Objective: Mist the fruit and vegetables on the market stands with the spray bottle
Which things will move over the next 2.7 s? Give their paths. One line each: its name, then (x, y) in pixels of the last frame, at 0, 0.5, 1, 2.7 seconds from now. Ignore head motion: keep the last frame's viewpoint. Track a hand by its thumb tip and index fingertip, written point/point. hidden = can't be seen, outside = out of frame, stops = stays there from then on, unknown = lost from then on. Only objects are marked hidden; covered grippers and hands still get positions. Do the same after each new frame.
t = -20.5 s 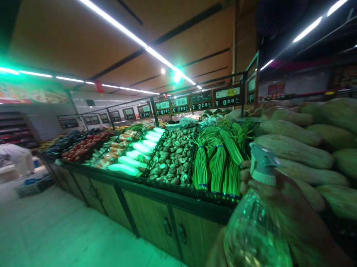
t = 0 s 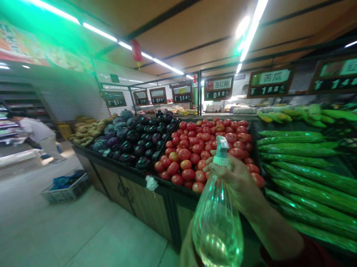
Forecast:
clear plastic spray bottle: (218, 208) (205, 207) (230, 206) (251, 224)
right hand: (207, 162)/(211, 163) (191, 164)/(197, 163) (221, 164)/(227, 166) (244, 179)/(245, 172)

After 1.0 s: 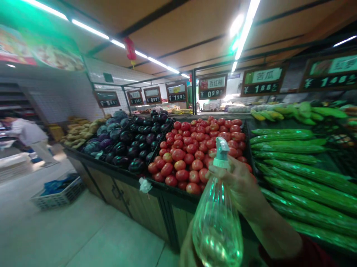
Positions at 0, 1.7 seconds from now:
clear plastic spray bottle: (218, 209) (239, 227)
left hand: (214, 242)/(213, 215) outside/(229, 236)
right hand: (208, 166)/(216, 167) (232, 181)/(234, 173)

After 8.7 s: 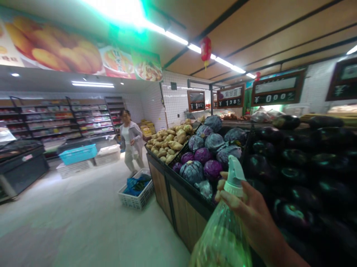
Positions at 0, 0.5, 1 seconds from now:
clear plastic spray bottle: (225, 222) (205, 182) (196, 171)
right hand: (220, 189)/(218, 179) (201, 160)/(202, 157) (192, 143)/(195, 143)

